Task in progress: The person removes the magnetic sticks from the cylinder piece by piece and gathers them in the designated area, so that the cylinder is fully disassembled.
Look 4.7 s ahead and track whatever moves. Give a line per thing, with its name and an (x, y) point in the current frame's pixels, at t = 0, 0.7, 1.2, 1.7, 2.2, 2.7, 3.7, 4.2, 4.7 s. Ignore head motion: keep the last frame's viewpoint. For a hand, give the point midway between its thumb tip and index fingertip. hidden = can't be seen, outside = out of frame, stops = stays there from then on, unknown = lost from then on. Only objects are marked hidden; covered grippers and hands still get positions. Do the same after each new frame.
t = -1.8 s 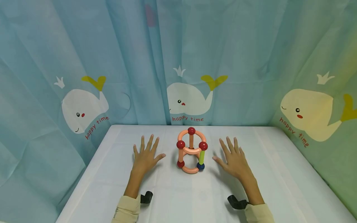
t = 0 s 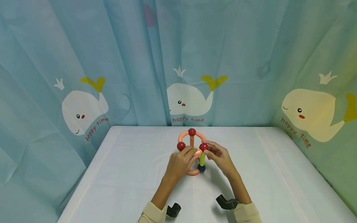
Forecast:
curved peach magnetic stick: (195, 153) (195, 153) (195, 155) (195, 158) hidden hidden (186, 156) stops
left hand: (204, 154) (205, 154) (205, 156) (204, 158) (202, 159) (201, 160) (189, 145) (191, 146) (193, 149)
right hand: (211, 147) (211, 147) (212, 146) (212, 147) (210, 147) (214, 145) (206, 163) stops

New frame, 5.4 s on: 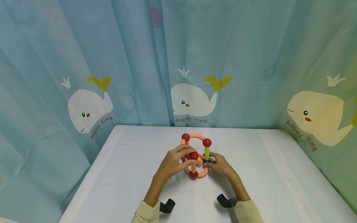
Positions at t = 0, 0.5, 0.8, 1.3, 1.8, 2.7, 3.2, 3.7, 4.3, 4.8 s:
curved peach magnetic stick: (200, 162) (201, 162) (201, 162) (203, 161) (203, 162) (204, 161) (207, 163) (221, 166) (232, 168) (232, 168)
right hand: (211, 160) (212, 158) (216, 158) (208, 160) (208, 160) (209, 162) (212, 160) (225, 158) (237, 161) (239, 164)

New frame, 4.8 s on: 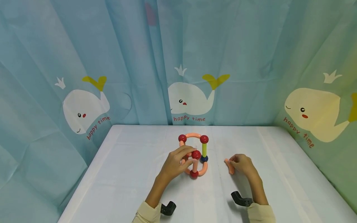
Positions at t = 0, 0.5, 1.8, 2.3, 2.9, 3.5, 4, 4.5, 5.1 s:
left hand: (202, 156) (203, 156) (196, 153) (197, 155) (199, 156) stops
right hand: (237, 162) (234, 160) (211, 159) (211, 156) (207, 153) (207, 149) (205, 149) (204, 152) (203, 153)

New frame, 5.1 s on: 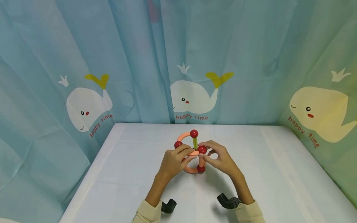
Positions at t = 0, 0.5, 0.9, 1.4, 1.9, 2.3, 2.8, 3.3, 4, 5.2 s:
left hand: (202, 155) (202, 156) (201, 158) (200, 158) (200, 159) (203, 161) (208, 165) (212, 163) stops

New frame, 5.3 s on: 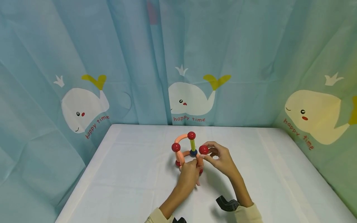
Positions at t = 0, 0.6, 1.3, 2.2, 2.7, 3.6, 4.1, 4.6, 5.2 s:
red magnetic ball: (204, 150) (209, 146) (222, 144) (215, 131) stops
right hand: (209, 152) (215, 147) (228, 144) (220, 132) (222, 131) (222, 130) (228, 122) (220, 123) (204, 155)

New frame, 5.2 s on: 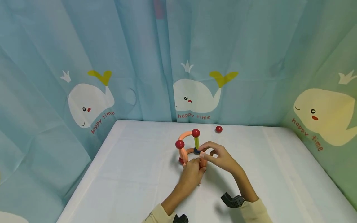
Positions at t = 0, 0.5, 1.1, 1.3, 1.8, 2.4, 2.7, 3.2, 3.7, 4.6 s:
straight peach magnetic stick: (202, 160) (204, 160) (212, 159) (213, 159) (213, 159) (215, 157) (216, 157) (218, 154) (244, 152) (253, 164)
right hand: (208, 153) (210, 157) (214, 163) (214, 164) (214, 164) (216, 162) (217, 161) (221, 155) (249, 150) (261, 164)

